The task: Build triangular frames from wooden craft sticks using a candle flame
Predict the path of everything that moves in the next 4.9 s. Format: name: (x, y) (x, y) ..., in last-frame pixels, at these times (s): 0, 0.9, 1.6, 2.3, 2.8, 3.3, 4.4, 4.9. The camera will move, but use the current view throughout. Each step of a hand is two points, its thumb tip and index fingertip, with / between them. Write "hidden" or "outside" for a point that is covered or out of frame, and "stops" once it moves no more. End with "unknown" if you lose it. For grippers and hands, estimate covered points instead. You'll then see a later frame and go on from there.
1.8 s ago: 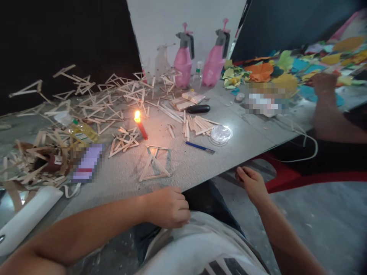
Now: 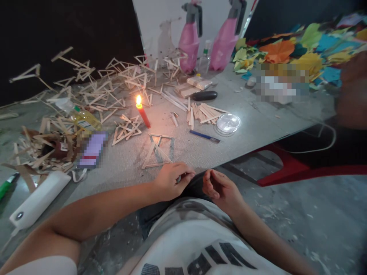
blue pen: (205, 137) (205, 137) (238, 113) (226, 168) (223, 165) (229, 169) (211, 144) (203, 137)
left hand: (192, 175)/(195, 177) (197, 185)/(197, 186) (194, 191)/(194, 191) (198, 209)/(190, 211) (199, 213)/(189, 213) (195, 207)/(187, 208) (113, 135)/(117, 139) (148, 146)/(149, 147)
right hand: (210, 171)/(207, 178) (233, 150)/(231, 148) (229, 117)/(229, 124) (227, 166)/(226, 176) (229, 171)/(227, 168) (237, 177)/(234, 173) (212, 144)/(214, 141) (167, 163)/(170, 157)

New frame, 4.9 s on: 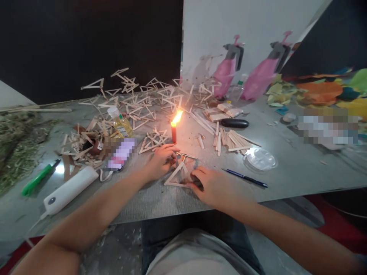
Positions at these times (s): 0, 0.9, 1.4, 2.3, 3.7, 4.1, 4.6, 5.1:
translucent glue stick: (201, 141) (200, 141) (202, 138) hidden (190, 123) stops
left hand: (173, 162)/(175, 163) (160, 156)/(162, 161) (158, 160)/(158, 168) (161, 154)/(158, 161) (162, 155)/(160, 163) (162, 156)/(160, 163) (162, 154)/(160, 162) (158, 154)/(157, 160)
right hand: (190, 184)/(192, 179) (200, 140)/(204, 144) (204, 141)/(207, 146) (234, 167)/(235, 175) (193, 123)/(193, 125) stops

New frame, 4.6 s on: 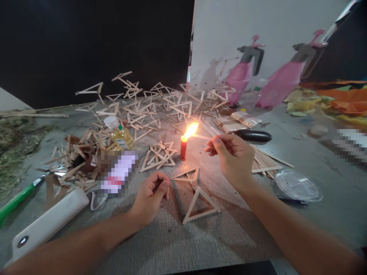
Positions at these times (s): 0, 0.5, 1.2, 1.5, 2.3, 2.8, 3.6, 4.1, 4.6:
translucent glue stick: (208, 138) (208, 138) (207, 139) (208, 139) (209, 138) (209, 139) (215, 167) (220, 190) (218, 188)
left hand: (171, 179)/(167, 187) (165, 179)/(164, 185) (162, 173)/(161, 180) (162, 174)/(161, 180) (165, 175)/(162, 182) (173, 190)/(169, 196) (183, 228)/(187, 233) (186, 229)/(188, 234) (177, 230)/(182, 230)

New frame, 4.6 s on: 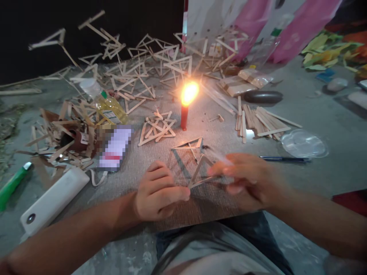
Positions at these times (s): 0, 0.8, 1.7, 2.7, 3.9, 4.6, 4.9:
translucent glue stick: (226, 151) (222, 147) (221, 133) (199, 154) (198, 154) (225, 133) (274, 101)
craft stick frame of joined triangles: (196, 163) (194, 163) (196, 164) (193, 165) (194, 166) (207, 169) (219, 166)
left hand: (184, 196)/(189, 195) (182, 178)/(183, 183) (175, 161)/(173, 169) (185, 166)/(181, 174) (196, 176)/(190, 182) (205, 169)/(198, 172) (204, 146)/(202, 151)

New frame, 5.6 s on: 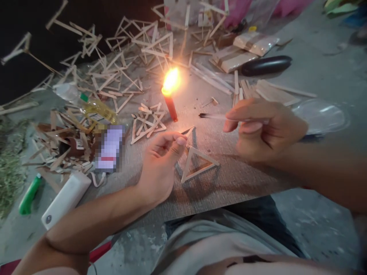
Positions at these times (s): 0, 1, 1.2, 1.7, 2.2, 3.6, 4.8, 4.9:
translucent glue stick: (231, 118) (229, 118) (227, 120) (224, 115) (227, 125) (211, 114) (207, 110) (208, 110)
left hand: (191, 137)/(183, 142) (183, 142)/(180, 150) (188, 143)/(185, 151) (183, 139)/(180, 144) (180, 140)/(182, 144) (198, 139)/(195, 143) (172, 115)/(169, 124) (168, 116)/(170, 121)
right hand: (233, 126)/(218, 116) (236, 125)/(221, 118) (236, 126)/(220, 121) (227, 125)/(217, 115) (229, 131)/(216, 122) (196, 158)/(215, 126) (196, 150)/(211, 122) (197, 149)/(211, 122)

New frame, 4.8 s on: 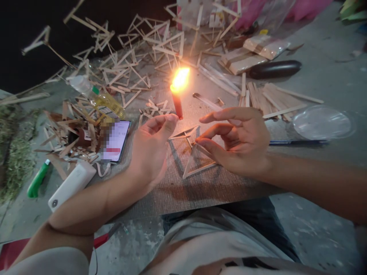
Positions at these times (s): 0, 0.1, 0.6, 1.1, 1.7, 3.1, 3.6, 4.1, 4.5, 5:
translucent glue stick: (214, 107) (215, 106) (213, 111) (216, 108) (240, 140) (218, 158) (213, 162) (210, 160) (210, 156) (208, 155)
left hand: (180, 110)/(176, 119) (176, 110)/(178, 116) (198, 138)/(195, 141) (190, 139)/(192, 140) (196, 144)/(192, 148) (195, 141)/(194, 141) (195, 140)/(194, 140) (195, 140)/(195, 139) (197, 150)/(195, 139) (195, 152)/(196, 140)
right hand: (201, 146)/(218, 118) (202, 144)/(218, 118) (202, 154)/(217, 122) (209, 147)/(218, 121) (229, 146)/(239, 153) (214, 170)/(218, 169) (212, 176)/(214, 178) (211, 175)/(210, 174) (210, 169)/(210, 172) (210, 169)/(209, 171)

